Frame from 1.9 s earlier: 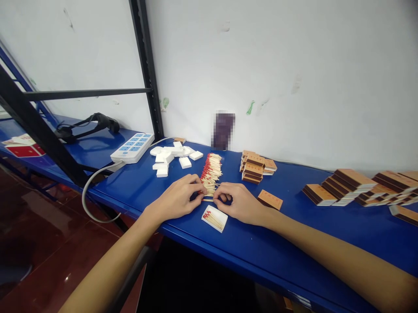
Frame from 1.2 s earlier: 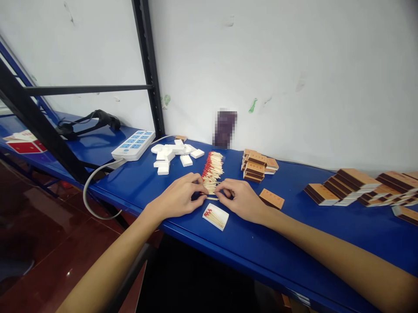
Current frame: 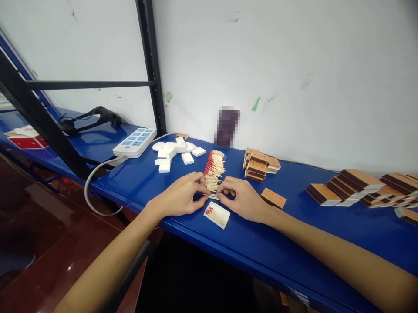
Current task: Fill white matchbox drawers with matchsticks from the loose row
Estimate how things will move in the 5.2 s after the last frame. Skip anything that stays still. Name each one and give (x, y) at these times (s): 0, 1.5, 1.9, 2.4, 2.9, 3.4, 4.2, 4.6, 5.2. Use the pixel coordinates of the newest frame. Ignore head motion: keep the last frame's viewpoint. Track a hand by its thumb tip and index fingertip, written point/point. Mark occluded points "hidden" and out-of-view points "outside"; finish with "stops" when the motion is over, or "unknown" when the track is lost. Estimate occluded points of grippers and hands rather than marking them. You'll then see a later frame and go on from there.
left hand: (207, 198)/(212, 198) (209, 199)/(212, 194) (209, 201)/(212, 196) (208, 202)/(213, 198) (207, 201)/(211, 202) (208, 199)/(211, 194) (208, 196)/(209, 192) (207, 196)/(208, 192) (208, 195)/(210, 188)
right hand: (220, 194)/(219, 197) (219, 191)/(211, 191) (219, 191)/(211, 192) (218, 192)/(209, 192) (220, 191)/(210, 189) (219, 191)/(209, 190) (219, 192)/(211, 191) (219, 192)/(212, 191) (218, 195)/(212, 196)

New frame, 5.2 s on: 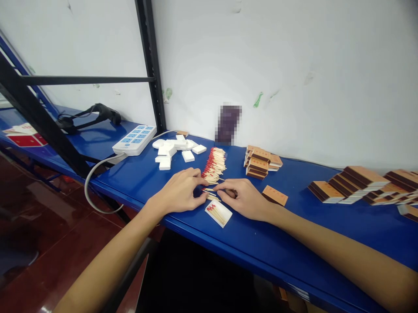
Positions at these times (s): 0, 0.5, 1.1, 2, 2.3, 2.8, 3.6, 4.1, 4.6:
left hand: (209, 192)/(211, 186) (208, 191)/(208, 187) (206, 191)/(206, 187) (205, 191)/(208, 186) (201, 190)/(208, 186) (206, 195)/(210, 191) (210, 192)/(208, 192) stops
right hand: (220, 192)/(213, 193) (221, 188)/(213, 188) (221, 189)/(213, 190) (221, 189)/(213, 188) (221, 189)/(213, 189) (221, 189)/(215, 192) (215, 195)/(214, 194) (217, 188)/(217, 195) (218, 220)/(213, 207)

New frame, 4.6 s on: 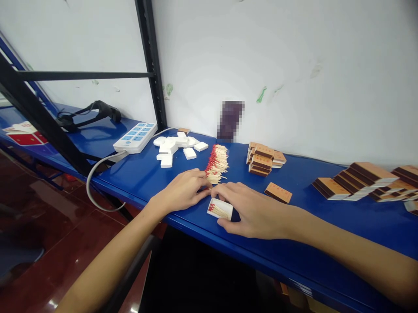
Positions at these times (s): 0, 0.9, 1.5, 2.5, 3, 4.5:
small bunch of red-tipped matchsticks: (212, 188) (215, 187) (214, 188) (221, 194) (221, 206) (223, 210)
left hand: (212, 191)/(210, 192) (212, 189)/(209, 191) (212, 189)/(208, 191) (219, 194)/(215, 198) (219, 207)/(217, 210) (216, 205)/(217, 209)
right hand: (221, 218)/(216, 205) (215, 189)/(215, 192) (217, 190)/(214, 189) (225, 197)/(223, 201) (224, 210)/(226, 215) (239, 216)/(230, 214)

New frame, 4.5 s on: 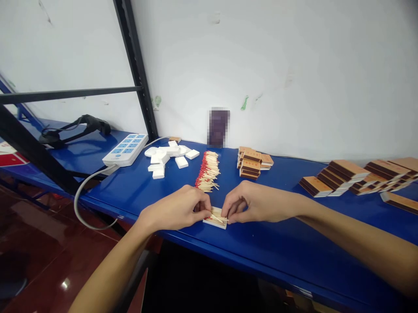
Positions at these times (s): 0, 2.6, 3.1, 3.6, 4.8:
right hand: (231, 224)/(223, 223) (218, 187)/(217, 188) (218, 186)/(219, 189) (218, 186)/(219, 189) (214, 191)/(216, 194)

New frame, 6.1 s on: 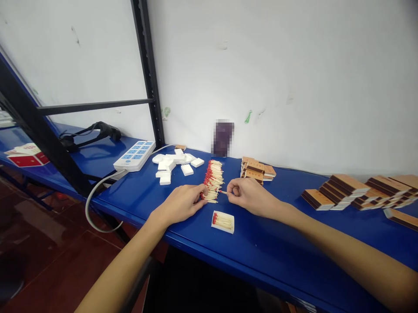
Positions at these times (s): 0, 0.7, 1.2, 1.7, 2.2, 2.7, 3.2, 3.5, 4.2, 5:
red-tipped matchstick: (221, 192) (217, 200) (215, 195) (217, 194) (215, 206) (213, 205) hidden hidden hidden hidden
left hand: (206, 200)/(206, 199) (211, 208)/(205, 208) (201, 203)/(202, 208) (188, 181)/(201, 186) (195, 188)/(201, 183) (201, 201)/(206, 206) (203, 181)/(205, 188) (199, 181)/(189, 200) (206, 194)/(192, 211) (205, 204)/(210, 207)
right hand: (231, 196)/(232, 199) (226, 204)/(227, 207) (219, 199)/(221, 203) (225, 194)/(225, 198) (223, 210)/(224, 213) (220, 206)/(222, 209) (219, 207)/(222, 209) (219, 206)/(222, 209) (217, 208)/(219, 209) (223, 210)/(223, 210)

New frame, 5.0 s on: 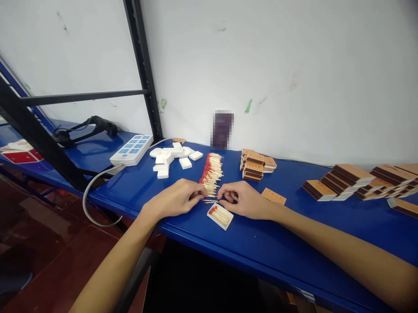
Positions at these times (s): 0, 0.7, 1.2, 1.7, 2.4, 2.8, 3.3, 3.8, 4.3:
left hand: (202, 197)/(208, 200) (210, 201)/(210, 200) (209, 203)/(211, 199) (209, 202)/(210, 198) (204, 194)/(205, 195) (203, 193)/(203, 197) (204, 193)/(203, 198) (207, 193)/(203, 198) (205, 197)/(205, 201)
right hand: (222, 202)/(221, 203) (219, 197)/(220, 199) (223, 236)/(223, 210) (221, 195)/(221, 196) stops

